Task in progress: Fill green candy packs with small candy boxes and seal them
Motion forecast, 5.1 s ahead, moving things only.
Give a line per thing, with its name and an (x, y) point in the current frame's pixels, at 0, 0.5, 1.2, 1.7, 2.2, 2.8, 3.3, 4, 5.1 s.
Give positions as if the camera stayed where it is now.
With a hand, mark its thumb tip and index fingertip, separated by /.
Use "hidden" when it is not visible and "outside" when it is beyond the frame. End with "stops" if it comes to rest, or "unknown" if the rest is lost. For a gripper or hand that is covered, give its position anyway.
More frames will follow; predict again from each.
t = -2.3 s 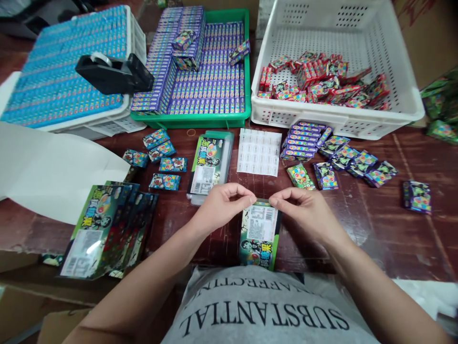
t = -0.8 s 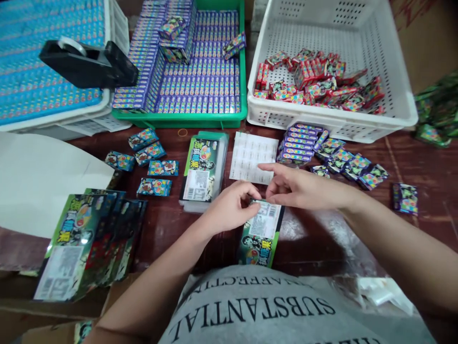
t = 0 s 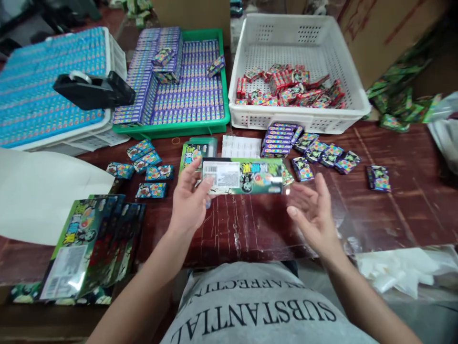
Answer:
green candy pack: (243, 177) (268, 225) (267, 229) (274, 231) (276, 235) (273, 244) (255, 243) (62, 257) hidden
stack of filled candy packs: (93, 247) (93, 247) (93, 247) (93, 247) (93, 247) (93, 247) (93, 247) (95, 258) (107, 276)
left hand: (217, 180)/(204, 163) (255, 215)/(248, 190) (256, 203)/(253, 196) (268, 200)/(265, 203) (273, 202)/(271, 205) (272, 218)/(274, 217) (240, 233)/(246, 215) (55, 285)/(76, 275) unknown
right hand: (290, 206)/(319, 172) (285, 206)/(314, 173) (282, 206)/(304, 171) (285, 200)/(297, 171) (295, 211)/(301, 174) (278, 219)/(279, 211) (264, 221)/(251, 211) (67, 232)/(93, 211) (145, 262)/(89, 258)

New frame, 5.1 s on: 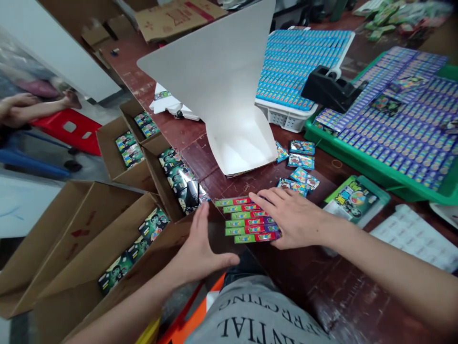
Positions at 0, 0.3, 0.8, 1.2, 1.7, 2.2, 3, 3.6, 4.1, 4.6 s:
stack of filled candy packs: (250, 219) (260, 214) (250, 212) (243, 142) (210, 141) (207, 139) (213, 129) (216, 132) stops
green candy pack: (351, 203) (351, 203) (351, 203) (351, 203) (351, 203) (351, 203) (351, 203) (347, 203) (381, 225) (383, 278)
white display box with lid: (229, 100) (229, 100) (229, 100) (229, 100) (202, 100) (201, 93) (205, 90) (244, 93) stops
right hand: (274, 237)/(250, 196) (276, 240)/(270, 188) (261, 237)/(255, 182) (253, 166)/(243, 116) (218, 152)/(206, 124) (221, 147)/(213, 115) (338, 211)/(368, 182) (343, 204)/(357, 180) (399, 234)/(410, 211) (401, 294)/(401, 293)

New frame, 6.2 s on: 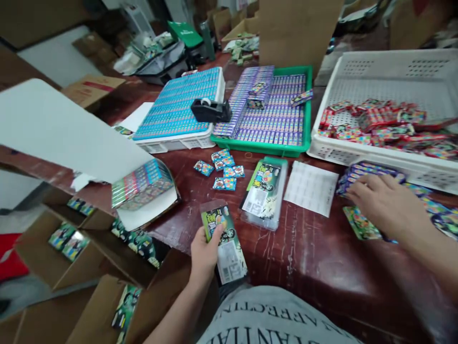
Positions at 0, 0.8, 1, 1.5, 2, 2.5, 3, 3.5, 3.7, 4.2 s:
green candy pack: (224, 244) (228, 243) (228, 243) (233, 252) (312, 259) (350, 263) (365, 261) (369, 264) (369, 265) (371, 277)
blue candy box: (225, 183) (217, 184) (293, 254) (300, 252) (384, 269) (392, 275) (405, 275) (403, 283) (411, 283) (400, 311)
purple candy box: hidden (325, 258) (327, 259) (324, 262) (427, 307) (440, 306) (454, 308) (446, 318) (452, 317) (449, 341)
left hand: (223, 225)/(219, 226) (234, 194)/(212, 168) (288, 266)/(303, 232) (262, 283)/(287, 240) (294, 272)/(307, 237) (324, 274)/(347, 243) (334, 272)/(357, 239) (343, 275)/(361, 242) (344, 284)/(367, 248) (344, 288)/(371, 257)

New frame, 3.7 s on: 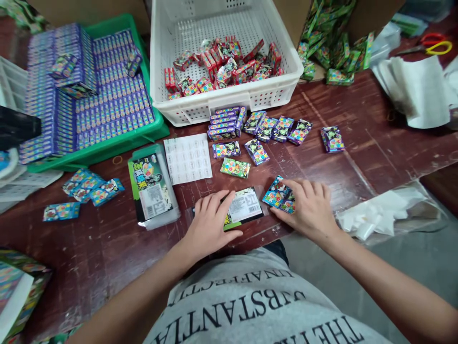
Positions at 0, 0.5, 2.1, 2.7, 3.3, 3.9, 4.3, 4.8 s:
blue candy box: (276, 192) (273, 219) hidden hidden hidden hidden hidden hidden
purple candy box: (290, 202) (287, 221) hidden hidden hidden hidden hidden hidden
green candy box: (235, 168) (235, 168) (245, 163) (295, 197) (285, 192) (293, 189) (299, 196) (300, 200)
left hand: (239, 229)/(236, 193) (239, 233)/(241, 198) (243, 170)/(245, 156) (301, 220)/(294, 186) (259, 163)/(258, 148) (257, 222)/(250, 174) (278, 211)/(281, 187) (251, 232)/(245, 187)
right hand: (275, 206)/(283, 182) (275, 234)/(265, 202) unknown

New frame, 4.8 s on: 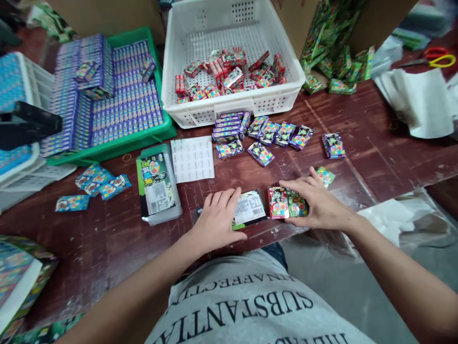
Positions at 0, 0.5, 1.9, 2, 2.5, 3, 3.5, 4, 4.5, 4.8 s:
green candy pack: (236, 211) (237, 215) (208, 236) (205, 234) (198, 228) (194, 227) (198, 224) (202, 221) (202, 222) (198, 229)
green candy box: (297, 204) (277, 209) hidden hidden hidden hidden hidden hidden hidden hidden
red candy box: (278, 203) (266, 209) hidden hidden hidden hidden hidden hidden hidden hidden
left hand: (249, 234)/(245, 189) (241, 232)/(243, 197) (195, 207)/(197, 199) (187, 203)/(194, 200) (184, 198)/(186, 191) (185, 199)/(189, 198) (193, 197)/(195, 194) (196, 193)/(197, 192) (198, 196)/(200, 194) (200, 203)/(198, 201)
right hand: (286, 219)/(277, 184) (275, 227)/(262, 192) (223, 207)/(220, 194) (220, 204)/(218, 189) (213, 197)/(206, 188) (200, 194)/(204, 196) (170, 140)/(175, 138) (167, 164)/(173, 166) (201, 191)/(189, 168) (207, 197)/(184, 171)

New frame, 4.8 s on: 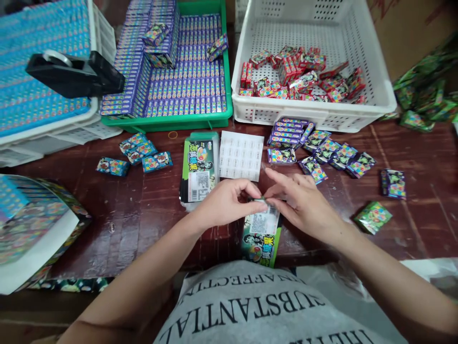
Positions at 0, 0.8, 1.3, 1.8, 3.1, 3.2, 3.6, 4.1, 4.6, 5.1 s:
green candy pack: (261, 234) (274, 239) (271, 237) (273, 237) (278, 240) (278, 240) (273, 238) (273, 242) (275, 247) (255, 260)
blue candy box: hidden (338, 172) (332, 169) (302, 207) (290, 206) (289, 208) (280, 208) hidden hidden hidden
left hand: (265, 207)/(259, 203) (267, 232)/(260, 204) (267, 222)/(258, 191) (272, 225)/(264, 191) (271, 232)/(262, 192) (272, 232)/(265, 193) (266, 215)/(265, 208) (270, 211)/(269, 209) (273, 225)/(272, 216) (253, 236)/(255, 224)
right hand: (270, 201)/(263, 170) (300, 208)/(335, 177) (318, 175)/(330, 136) (302, 197)/(304, 170) (305, 214)/(315, 185) (304, 217)/(308, 186) (294, 221)/(312, 190) (293, 216)/(306, 182) (310, 227)/(306, 210) (266, 232)/(264, 223)

